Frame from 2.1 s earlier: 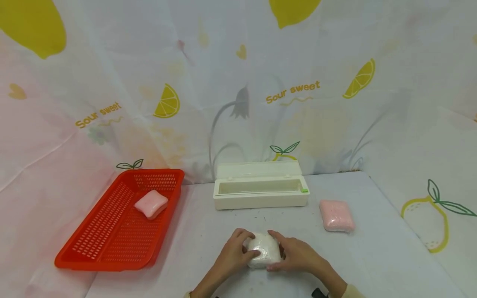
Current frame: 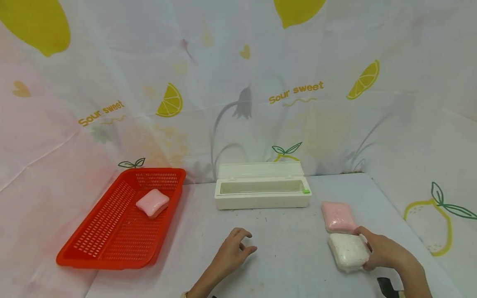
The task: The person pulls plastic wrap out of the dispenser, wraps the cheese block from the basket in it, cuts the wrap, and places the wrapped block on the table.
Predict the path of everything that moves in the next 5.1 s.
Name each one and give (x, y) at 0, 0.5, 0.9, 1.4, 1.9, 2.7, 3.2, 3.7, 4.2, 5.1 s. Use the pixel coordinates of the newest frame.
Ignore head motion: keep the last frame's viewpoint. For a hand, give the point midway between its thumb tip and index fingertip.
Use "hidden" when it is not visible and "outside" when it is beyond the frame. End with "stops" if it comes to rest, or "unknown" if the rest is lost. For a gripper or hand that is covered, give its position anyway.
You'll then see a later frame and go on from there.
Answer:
clear plastic wrap sheet: hidden hidden hidden hidden hidden hidden (263, 192) (262, 191) (263, 184) (263, 175)
left hand: (250, 244) (250, 245) (247, 242) (240, 230) (226, 208) (227, 189) (231, 192) (228, 191) (227, 182) (222, 169)
right hand: (355, 253) (356, 253) (351, 240) (325, 213) (307, 200) (292, 189) (290, 194) (291, 192) (292, 179) (295, 162)

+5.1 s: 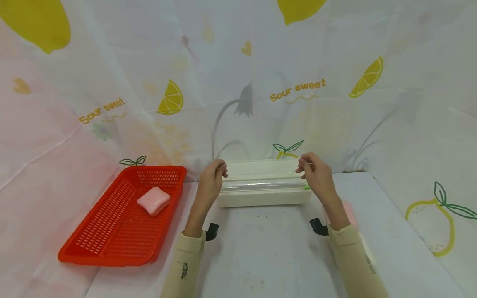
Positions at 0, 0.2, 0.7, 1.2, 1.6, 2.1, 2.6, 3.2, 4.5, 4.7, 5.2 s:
clear plastic wrap sheet: (264, 174) (263, 172) (265, 167) (266, 161) (267, 154) (269, 152) (267, 164) (264, 194) (265, 237) (264, 242) (262, 245)
left hand: (223, 167) (221, 164) (217, 152) (211, 140) (204, 131) (194, 129) (190, 150) (200, 191) (221, 276) (220, 279) (219, 281)
right hand: (296, 161) (298, 157) (306, 147) (315, 134) (326, 120) (341, 117) (339, 143) (327, 201) (310, 280) (308, 282) (303, 282)

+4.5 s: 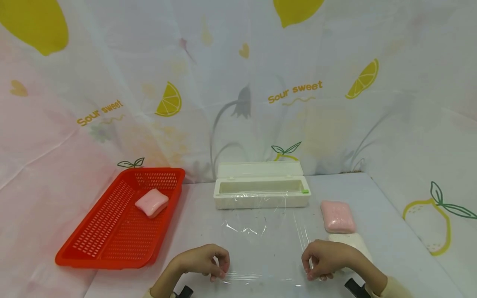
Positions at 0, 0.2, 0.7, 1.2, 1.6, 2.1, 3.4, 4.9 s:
pink cheese block: (151, 202) (151, 202) (151, 202) (151, 202) (151, 202) (151, 202) (157, 201) (155, 188)
clear plastic wrap sheet: (263, 238) (261, 242) (260, 245) stops
left hand: (219, 276) (219, 279) (218, 280) (211, 253) (181, 209) (154, 197) (148, 204) (146, 190)
right hand: (307, 279) (305, 281) (300, 281) stops

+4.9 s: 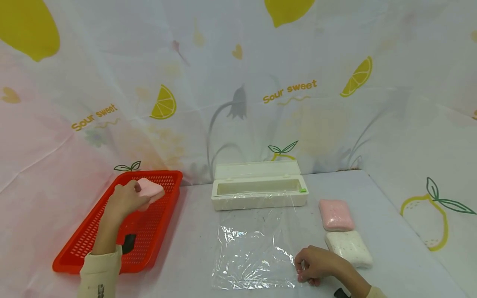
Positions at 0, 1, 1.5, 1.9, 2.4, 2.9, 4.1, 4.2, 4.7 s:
pink cheese block: (149, 192) (183, 202) (210, 215) (230, 225) (248, 231) (258, 234) (259, 238) stops
left hand: (143, 193) (173, 209) (201, 224) (220, 233) (238, 237) (249, 242) (243, 248) (239, 254) (226, 287)

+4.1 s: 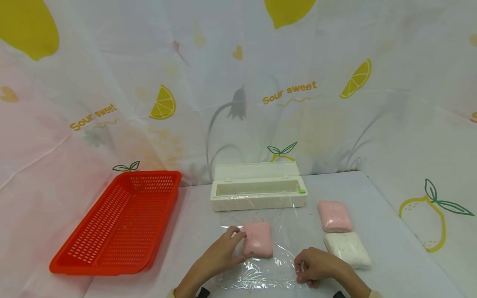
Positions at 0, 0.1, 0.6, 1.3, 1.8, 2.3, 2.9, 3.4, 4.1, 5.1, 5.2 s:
pink cheese block: (258, 239) (258, 239) (258, 239) (258, 239) (258, 239) (258, 239) (258, 239) (258, 238) (259, 219) (257, 210) (258, 210)
clear plastic wrap sheet: (257, 248) (257, 249) (257, 248) (258, 241) (258, 231) (258, 231) (258, 231) (258, 231) (259, 217) (258, 208) (258, 209)
left hand: (243, 249) (238, 255) (225, 288) (218, 274) (218, 242) (222, 241) (236, 252) (245, 254) (243, 221) (241, 202) (241, 202)
right hand: (296, 281) (296, 281) (296, 281) (297, 277) (292, 244) (287, 239) (276, 240) (266, 254) (264, 220) (268, 199) (274, 195)

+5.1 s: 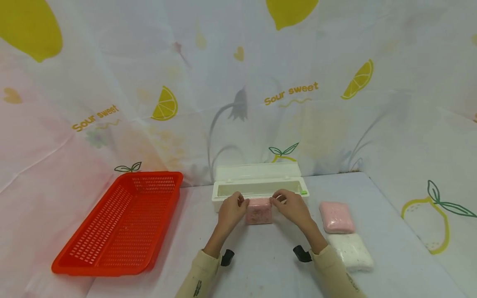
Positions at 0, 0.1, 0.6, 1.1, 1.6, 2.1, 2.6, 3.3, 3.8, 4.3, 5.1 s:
green slide cutter: (303, 193) (303, 193) (303, 193) (303, 193) (303, 193) (303, 193) (301, 191) (290, 193) (256, 195) (220, 196) (216, 196)
left hand: (242, 203) (242, 203) (244, 204) (244, 206) (244, 205) (254, 198) (299, 192) (289, 194) (271, 194) (215, 196) (210, 197)
right hand: (269, 200) (276, 196) (291, 191) (294, 193) (292, 192) (292, 192) (298, 193) (292, 193) stops

